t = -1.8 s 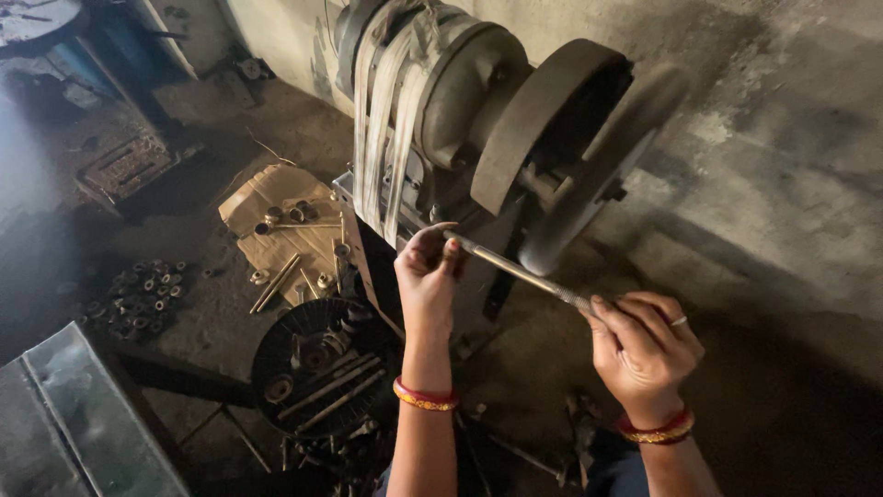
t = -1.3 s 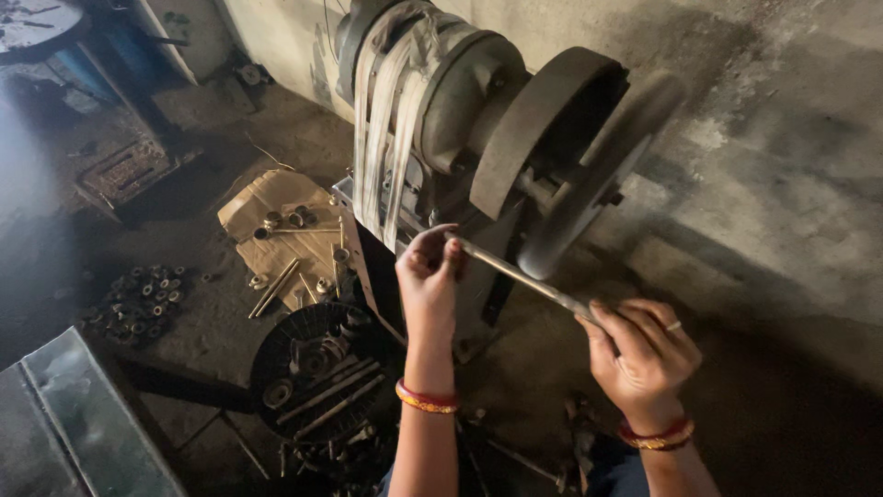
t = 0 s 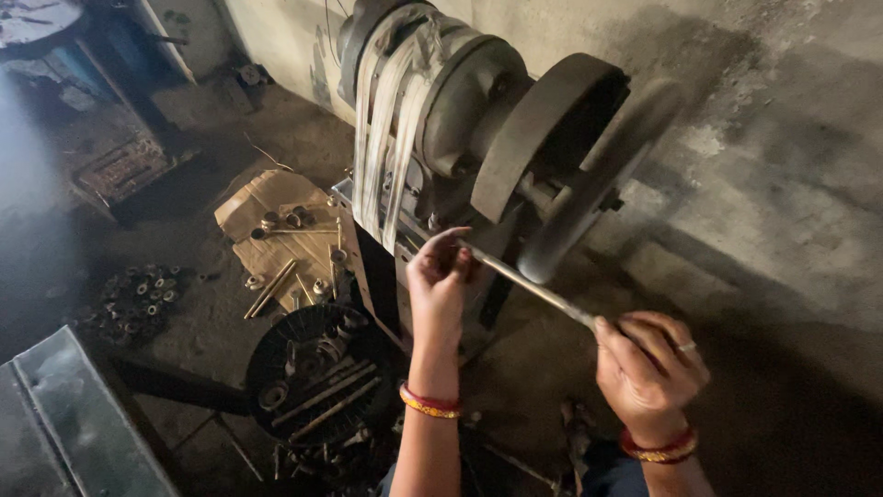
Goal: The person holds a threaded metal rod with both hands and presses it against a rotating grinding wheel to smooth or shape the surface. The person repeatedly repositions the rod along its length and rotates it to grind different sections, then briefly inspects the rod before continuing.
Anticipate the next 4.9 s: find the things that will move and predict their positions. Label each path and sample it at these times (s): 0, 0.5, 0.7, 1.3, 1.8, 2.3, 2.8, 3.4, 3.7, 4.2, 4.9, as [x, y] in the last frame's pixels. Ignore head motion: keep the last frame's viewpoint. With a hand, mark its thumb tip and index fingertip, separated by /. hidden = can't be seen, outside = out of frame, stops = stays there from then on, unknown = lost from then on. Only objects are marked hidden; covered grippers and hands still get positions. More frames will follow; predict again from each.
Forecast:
threaded metal rod: [542, 293] [539, 293] [523, 283] [575, 312] [527, 285] [544, 291] [544, 293] [565, 303] [564, 302] [547, 297] [515, 280]
left hand: [468, 250]/[468, 231] [464, 253]/[467, 234] [449, 244]/[450, 226] [501, 266]/[507, 245] [453, 255]/[454, 229] [468, 254]/[471, 232] [469, 259]/[472, 234] [487, 257]/[494, 249] [485, 256]/[493, 251] [472, 255]/[480, 243] [441, 241]/[449, 234]
right hand: [601, 314]/[607, 327] [600, 313]/[605, 328] [582, 301]/[585, 314] [640, 338]/[639, 350] [590, 306]/[584, 311] [604, 312]/[604, 323] [608, 311]/[606, 323] [618, 335]/[630, 327] [615, 332]/[629, 323] [599, 329]/[613, 319] [568, 312]/[586, 304]

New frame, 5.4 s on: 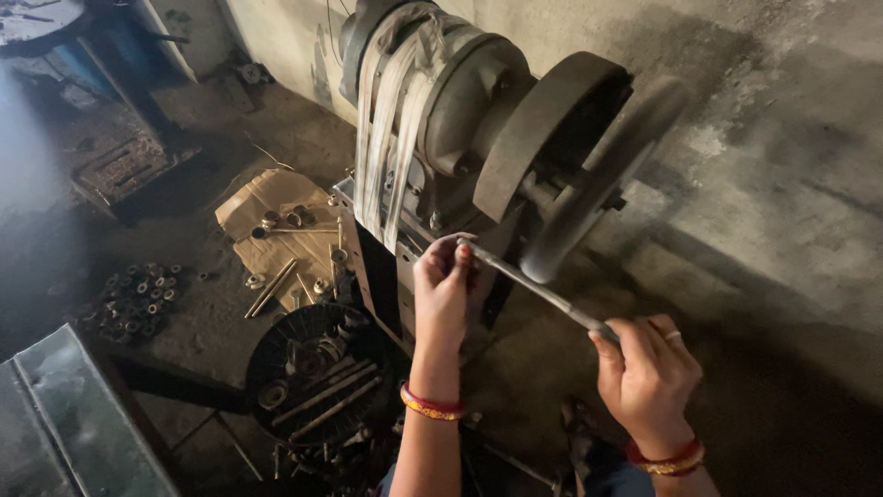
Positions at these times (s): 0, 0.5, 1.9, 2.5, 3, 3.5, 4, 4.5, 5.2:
threaded metal rod: [539, 291] [530, 283] [546, 292] [541, 292] [515, 275] [559, 302] [530, 284] stops
left hand: [467, 243]/[474, 239] [457, 240]/[463, 238] [476, 244]/[483, 247] [472, 247]/[479, 251] [444, 234]/[453, 238] [490, 250]/[496, 257] [460, 239]/[466, 242] [451, 238]/[460, 241] [459, 249]/[465, 242]
right hand: [593, 327]/[609, 322] [584, 311]/[599, 315] [614, 324]/[620, 341] [612, 322]/[615, 341] [584, 301]/[587, 324] [627, 336]/[624, 362] [599, 311]/[601, 335] [585, 310]/[587, 325] [584, 317]/[596, 325]

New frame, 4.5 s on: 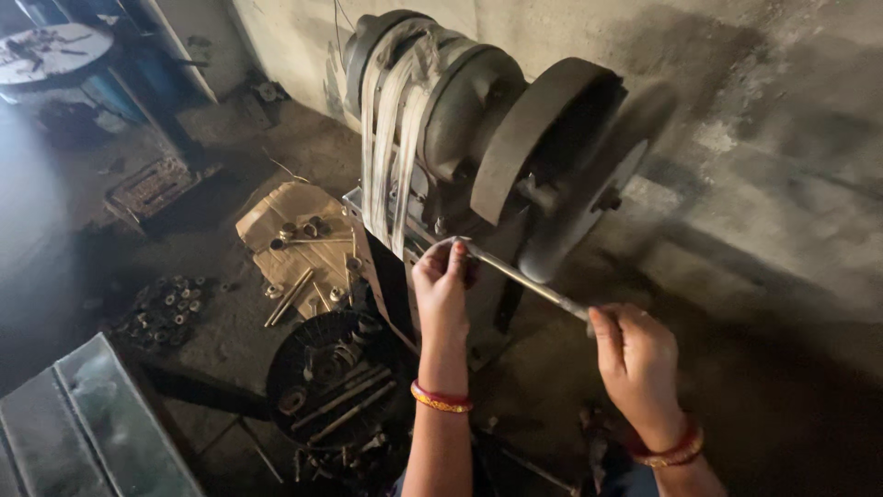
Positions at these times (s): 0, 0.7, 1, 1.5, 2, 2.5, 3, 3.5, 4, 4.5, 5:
threaded metal rod: [528, 283] [531, 288] [513, 276] [513, 275] [549, 294] [525, 280] [552, 291] [555, 293] [520, 278] [576, 304] [584, 309]
left hand: [459, 243]/[468, 245] [467, 253]/[473, 246] [446, 248]/[454, 241] [446, 246]/[453, 243] [472, 249]/[488, 246] [456, 248]/[467, 243] [474, 247]/[489, 250] [478, 254]/[494, 249] [444, 244]/[461, 235] [497, 252]/[514, 258] [501, 252]/[511, 271]
right hand: [594, 311]/[597, 326] [592, 318]/[605, 326] [569, 300]/[584, 311] [572, 294]/[588, 311] [605, 325]/[623, 335] [580, 304]/[593, 305] [599, 322]/[621, 315] [606, 320]/[623, 312] [569, 301]/[580, 298] [627, 333]/[640, 332] [628, 341]/[647, 340]

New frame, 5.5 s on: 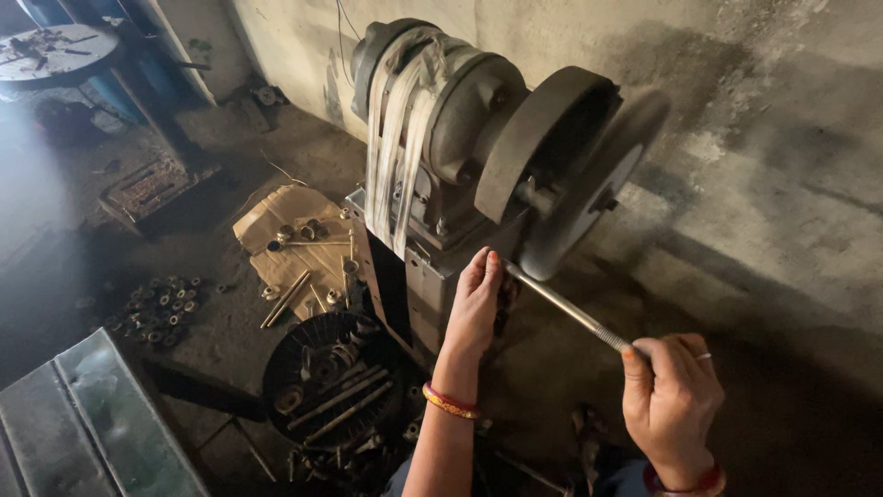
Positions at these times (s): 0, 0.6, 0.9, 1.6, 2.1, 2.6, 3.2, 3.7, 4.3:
threaded metal rod: [575, 313] [575, 311] [577, 311] [582, 317] [587, 315] [594, 332] [578, 308] [556, 305] [563, 312]
left hand: [495, 252]/[507, 264] [499, 251]/[511, 265] [502, 250]/[512, 267] [502, 251]/[516, 261] [511, 254]/[520, 274] [544, 335]/[558, 341] [570, 296]/[586, 306] [551, 294]/[565, 300] [555, 297]/[570, 311]
right hand: [620, 343]/[635, 349] [650, 334]/[640, 376] [648, 330]/[640, 375] [619, 350]/[633, 344] [625, 348]/[630, 349] [640, 374]/[661, 369] [622, 353]/[637, 334] [598, 344]/[610, 331] [611, 343]/[613, 339]

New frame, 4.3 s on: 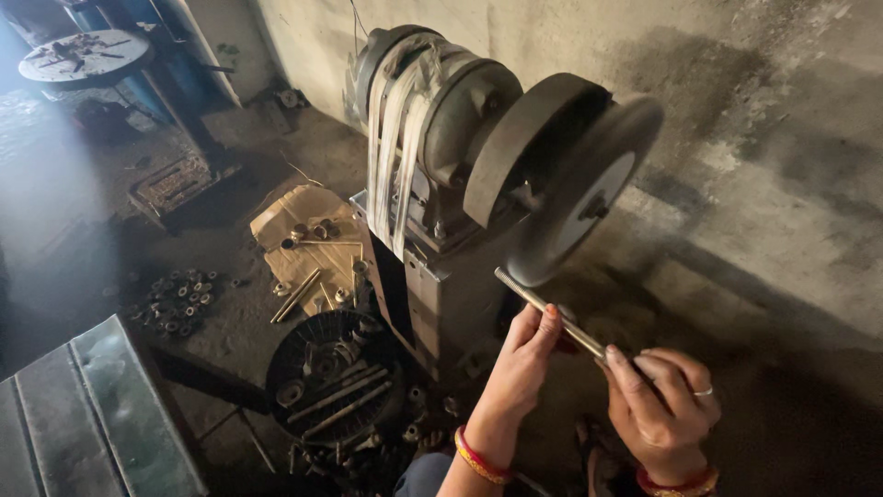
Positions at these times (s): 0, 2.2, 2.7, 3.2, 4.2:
threaded metal rod: [561, 320] hidden hidden [536, 235] [581, 317]

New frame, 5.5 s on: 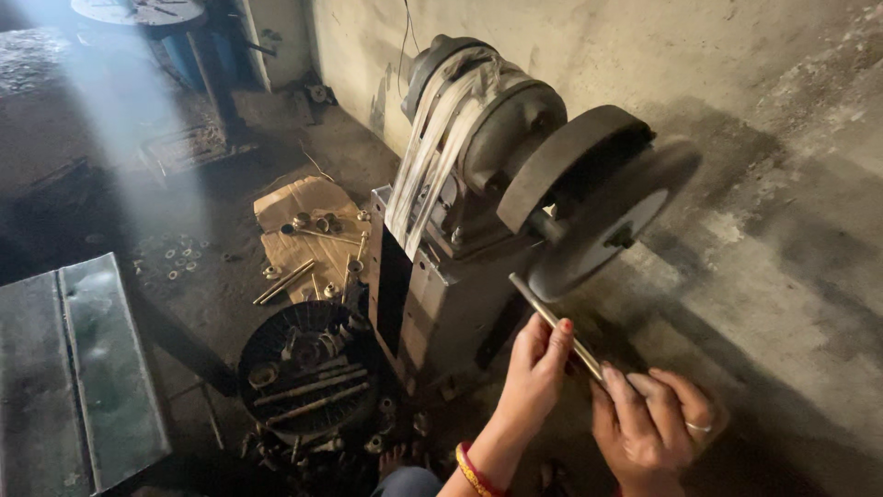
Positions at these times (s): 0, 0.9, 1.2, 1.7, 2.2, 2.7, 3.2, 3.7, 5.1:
threaded metal rod: [568, 337] [581, 344] [584, 348] [591, 353] [585, 342] [584, 341] [580, 337] [591, 345] [593, 340]
left hand: [567, 321]/[573, 330] [584, 330]/[589, 339] [585, 332]/[588, 344] [593, 339]/[595, 348] [587, 328]/[590, 338] [584, 324]/[591, 333] [582, 321]/[584, 335] [593, 327]/[594, 339] [594, 325]/[598, 329]
right hand: [598, 371]/[607, 371] [610, 384]/[625, 379] [607, 382]/[630, 380] [617, 387]/[640, 385] [618, 379]/[630, 379] [612, 377]/[626, 374] [608, 373]/[624, 374] [615, 376]/[637, 377] [617, 369]/[639, 367]

